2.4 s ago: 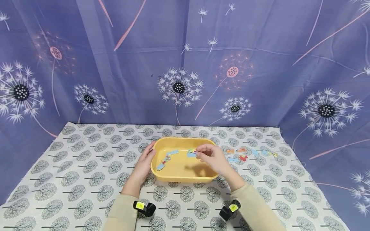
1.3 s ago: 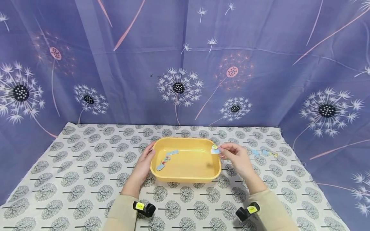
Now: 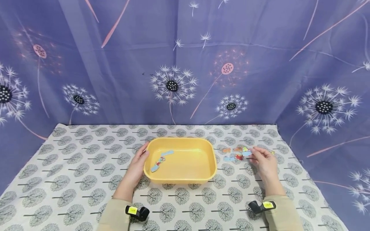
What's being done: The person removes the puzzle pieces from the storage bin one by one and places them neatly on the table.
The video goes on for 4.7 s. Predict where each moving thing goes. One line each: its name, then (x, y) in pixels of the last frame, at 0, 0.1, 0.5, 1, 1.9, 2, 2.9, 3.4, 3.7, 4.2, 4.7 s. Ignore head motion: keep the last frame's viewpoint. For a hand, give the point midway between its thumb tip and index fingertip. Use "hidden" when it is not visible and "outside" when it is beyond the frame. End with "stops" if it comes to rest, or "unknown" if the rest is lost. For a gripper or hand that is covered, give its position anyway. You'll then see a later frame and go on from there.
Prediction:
blue puzzle piece with yellow patch: (247, 153) (248, 153) (250, 155) (250, 155) (252, 157) (252, 157) hidden hidden (251, 159) stops
right hand: (253, 149) (255, 149) (258, 150) (258, 152) (263, 153) (264, 153) (249, 145) (227, 143) (212, 143) (190, 145) (173, 151)

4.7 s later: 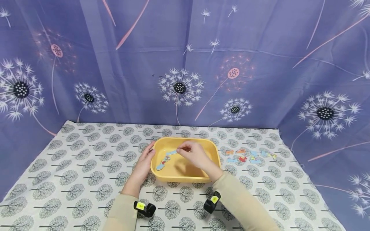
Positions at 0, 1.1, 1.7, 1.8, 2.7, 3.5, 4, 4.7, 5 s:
narrow light blue puzzle piece: (172, 153) hidden (171, 154) (171, 153) (174, 154) (185, 151) (195, 152) (217, 154) (227, 155)
right hand: (179, 150) (169, 159) (175, 156) (177, 156) (180, 155) (191, 149) (201, 147) (223, 147) (232, 147)

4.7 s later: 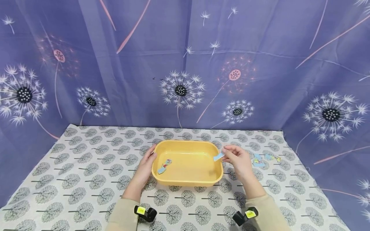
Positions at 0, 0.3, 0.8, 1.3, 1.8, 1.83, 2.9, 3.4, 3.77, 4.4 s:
narrow light blue puzzle piece: (219, 157) (229, 158) (244, 158) (260, 158) (272, 158) (272, 158) (276, 163) stops
right hand: (225, 149) (234, 150) (250, 151) (268, 153) (281, 156) (281, 156) (287, 159) (285, 157) (270, 151) (246, 144)

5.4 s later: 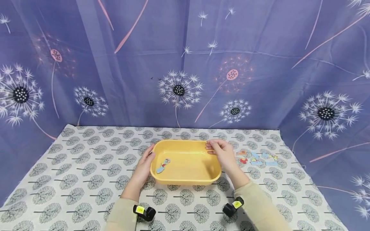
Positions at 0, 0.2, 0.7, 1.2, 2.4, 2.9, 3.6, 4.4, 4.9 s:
long blue puzzle piece with red patch: (164, 166) (164, 166) (164, 166) (164, 166) (163, 167) (164, 165) (176, 156) (199, 150) (222, 147)
right hand: (211, 142) (204, 141) (184, 147) (172, 155) (170, 164) (173, 162) (184, 152) (208, 146) (231, 144)

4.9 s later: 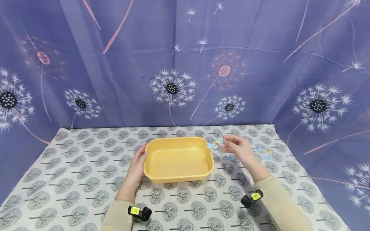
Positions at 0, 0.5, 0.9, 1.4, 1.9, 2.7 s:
long blue puzzle piece with red patch: (216, 144) (238, 150) (255, 152) (274, 152) (279, 152) (282, 154)
right hand: (225, 140) (246, 144) (264, 146) (285, 147) (290, 147) (292, 149)

